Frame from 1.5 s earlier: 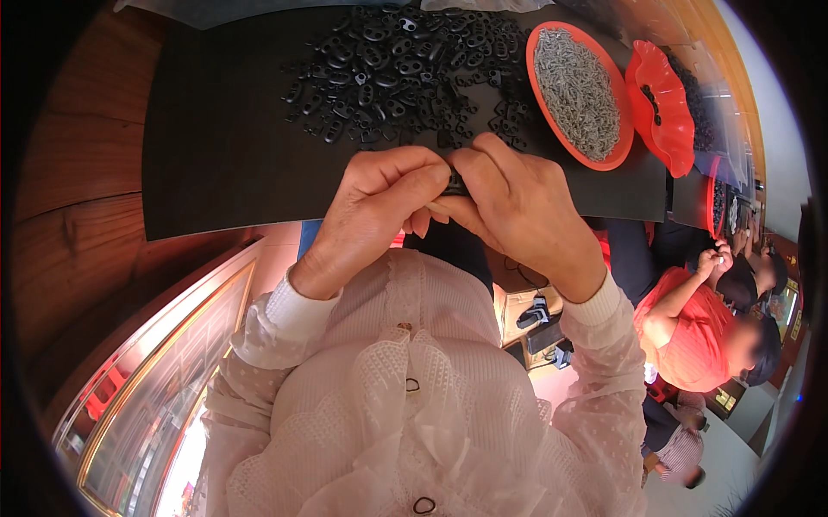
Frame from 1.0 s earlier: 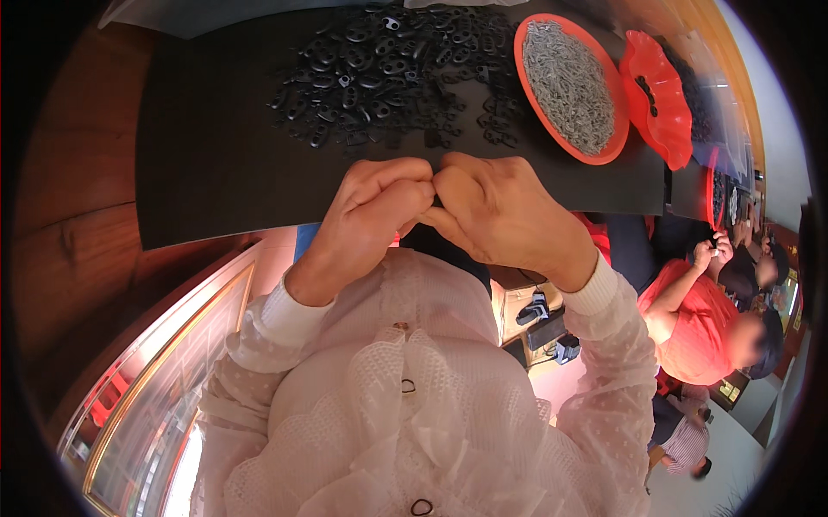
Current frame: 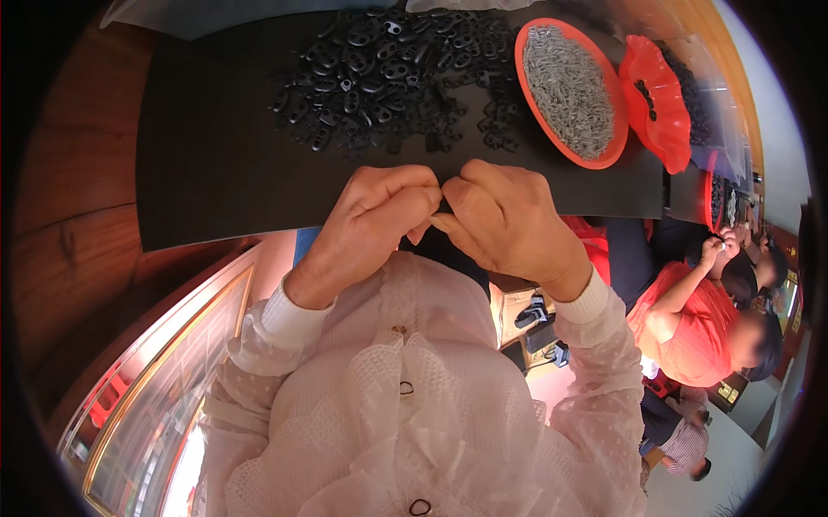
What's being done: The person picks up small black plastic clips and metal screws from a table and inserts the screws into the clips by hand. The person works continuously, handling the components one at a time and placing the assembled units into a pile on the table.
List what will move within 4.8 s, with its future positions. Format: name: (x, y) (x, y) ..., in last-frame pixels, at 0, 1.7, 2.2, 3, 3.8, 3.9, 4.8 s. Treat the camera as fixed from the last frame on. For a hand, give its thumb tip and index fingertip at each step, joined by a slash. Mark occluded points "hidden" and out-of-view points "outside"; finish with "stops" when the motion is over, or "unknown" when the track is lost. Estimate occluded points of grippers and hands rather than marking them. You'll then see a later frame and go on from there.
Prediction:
small black plastic clip insert: hidden hidden (485, 88) (472, 80) (466, 99) (465, 92) (465, 122)
left hand: (424, 196)/(422, 223) (435, 199)/(420, 224) (441, 195)/(411, 221) (433, 168)/(429, 198) (433, 160)/(438, 187) (435, 166)/(435, 194) (437, 188)/(430, 213)
right hand: (436, 225)/(453, 196) (496, 95)/(466, 69) (494, 98)/(499, 92) (473, 93)/(478, 85) (474, 108)/(473, 98) (475, 102)/(474, 89) (485, 126)/(482, 121)

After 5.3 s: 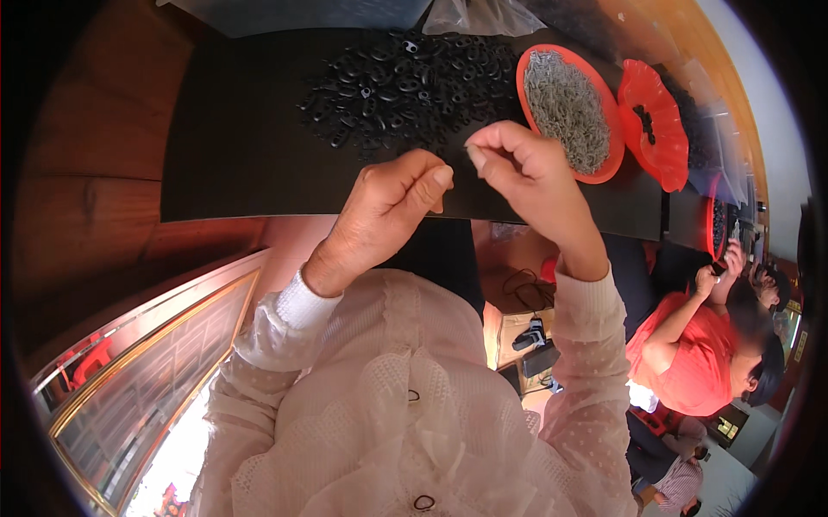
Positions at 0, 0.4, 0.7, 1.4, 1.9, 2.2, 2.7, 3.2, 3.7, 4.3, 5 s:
small black plastic clip insert: (467, 147) (433, 170) (426, 180) (441, 186) stops
left hand: (446, 173)/(443, 189) (423, 149)/(428, 184) (424, 155)/(423, 195) (435, 196)/(430, 198) (433, 196)/(431, 201) (429, 193)/(432, 202) stops
right hand: (477, 157)/(474, 153) (436, 182)/(440, 167) (426, 195)/(447, 194) (450, 190)/(462, 192) (559, 107)/(565, 101) (562, 111)/(570, 111) (565, 108)/(571, 109) (574, 115)/(582, 121) (587, 124)/(587, 115) (563, 117)/(570, 113) (561, 101)/(569, 104)

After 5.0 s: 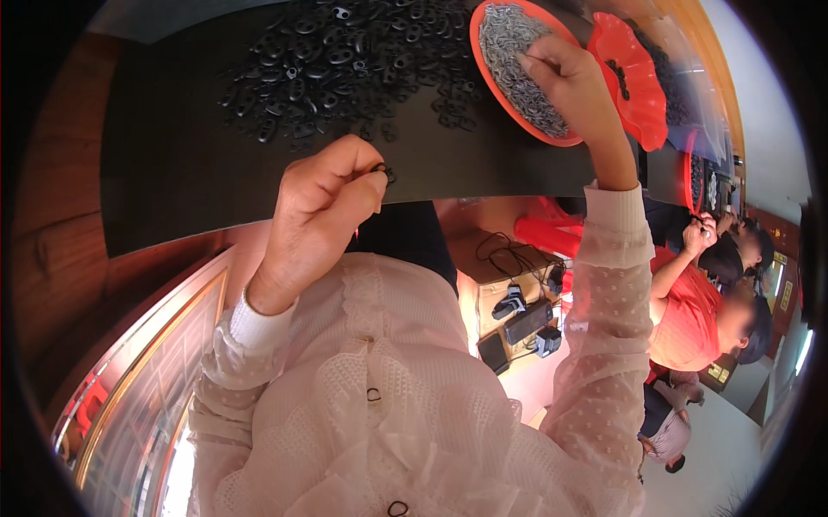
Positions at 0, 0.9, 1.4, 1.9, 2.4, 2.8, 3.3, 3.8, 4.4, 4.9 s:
small black plastic clip insert: (386, 174) (374, 158) (380, 152) (381, 154) (377, 157) (386, 170) (389, 168) (391, 169) (406, 159) (383, 172)
small metal screw: hidden hidden (391, 135) (387, 141) (383, 153) (389, 157) (396, 161) (403, 158) (412, 153) (389, 166)
left hand: (372, 175)/(380, 187) (365, 161)/(376, 170) (368, 156)/(381, 163) (374, 159)/(377, 174) (371, 162)/(374, 179) (373, 175)/(375, 192) (379, 173)/(384, 187) (382, 172)/(385, 187) (397, 161)/(399, 173) (372, 178)/(379, 188)
right hand: (523, 58)/(532, 61) (501, 79)/(506, 83) (392, 125)/(403, 140) (386, 127)/(403, 139) (385, 139)/(404, 149) (388, 148)/(414, 151) (401, 151)/(412, 155) (398, 154)/(413, 148) (417, 144)/(430, 147) (399, 168)/(402, 161)

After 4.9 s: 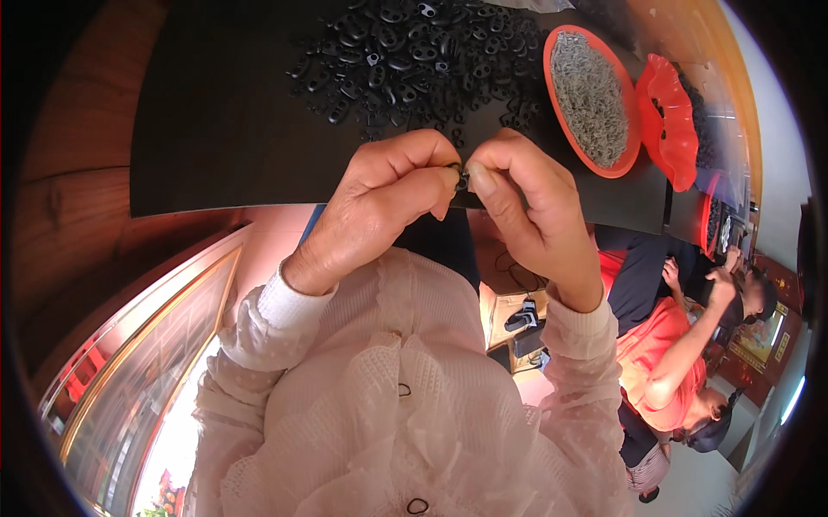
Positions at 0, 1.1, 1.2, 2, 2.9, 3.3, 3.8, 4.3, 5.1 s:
small black plastic clip insert: (458, 177) (461, 181) (462, 181) (458, 164) (463, 167) (464, 165) stops
small metal screw: (466, 172) (475, 178) (475, 178) (469, 155) (467, 159) hidden hidden hidden hidden
black oval plastic clip shell: hidden (493, 87) (493, 88) (501, 133) (481, 154) (475, 158) (473, 157) (473, 158) (472, 148)
left hand: (447, 180)/(451, 191) (448, 186)/(451, 196) (448, 186)/(450, 196) (443, 159)/(454, 174) (450, 161)/(456, 180) (453, 158)/(460, 178) (459, 157)/(461, 175) (461, 158)/(462, 176) (445, 153)/(456, 169)
right hand: (475, 176)/(479, 170) (499, 93)/(504, 83) (500, 94)/(505, 85) (506, 115)/(508, 147) (483, 138)/(495, 162) (474, 141)/(490, 165) (472, 144)/(489, 162) (471, 142)/(494, 161) (438, 187)/(480, 143)

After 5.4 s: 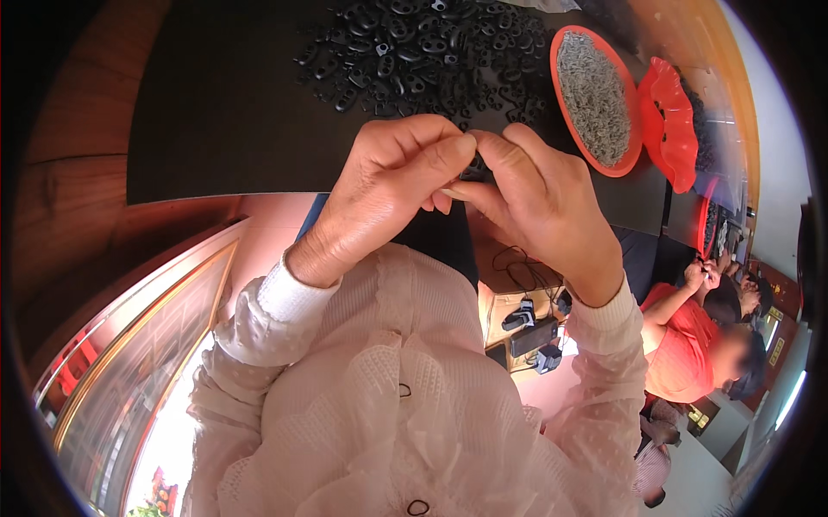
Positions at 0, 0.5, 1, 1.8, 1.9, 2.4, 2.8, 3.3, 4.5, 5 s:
small black plastic clip insert: (471, 169) (481, 185) hidden hidden hidden hidden hidden hidden hidden hidden
black oval plastic clip shell: (477, 159) (487, 178) (476, 189) (467, 187) (467, 186) hidden hidden hidden hidden hidden
left hand: (461, 139)/(469, 167) (468, 167)/(455, 190) (462, 176)/(445, 191) (454, 172)/(429, 194) (452, 172)/(428, 193) (458, 176)/(422, 204) (449, 177)/(408, 202) (328, 220)/(322, 232) (261, 278)/(263, 285) (265, 275)/(268, 281)
right hand: (458, 193)/(486, 151) (459, 206)/(508, 178) (445, 212)/(498, 189) (447, 208)/(489, 187) (446, 204)/(487, 185) (666, 150)/(659, 152) (646, 233)/(640, 221) (468, 259)/(464, 250) (472, 275)/(468, 269) (465, 281)/(463, 278)

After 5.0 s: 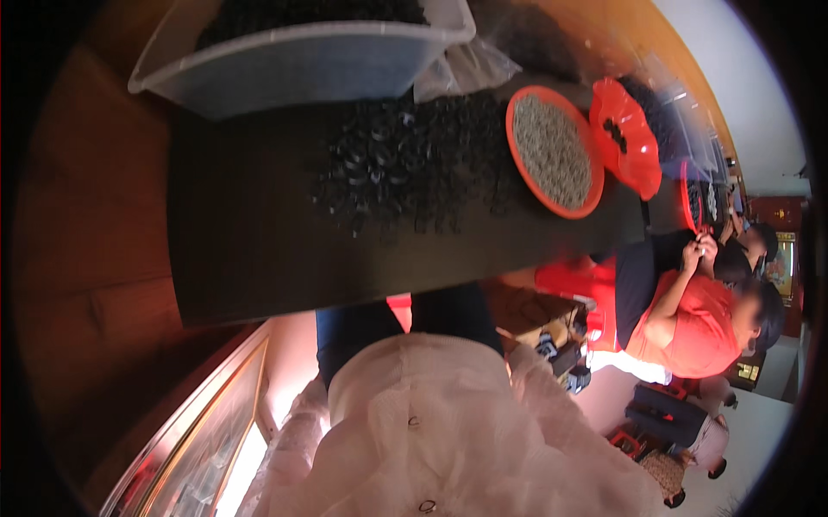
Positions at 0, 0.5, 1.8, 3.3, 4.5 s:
left hand: (302, 367)/(305, 372) (307, 372)/(311, 379) (325, 360)/(316, 354) (453, 342)/(430, 353) outside
right hand: (485, 333)/(482, 330) (493, 346)/(489, 350) (460, 337)/(460, 320) (526, 251)/(532, 243) (730, 308)/(736, 255)

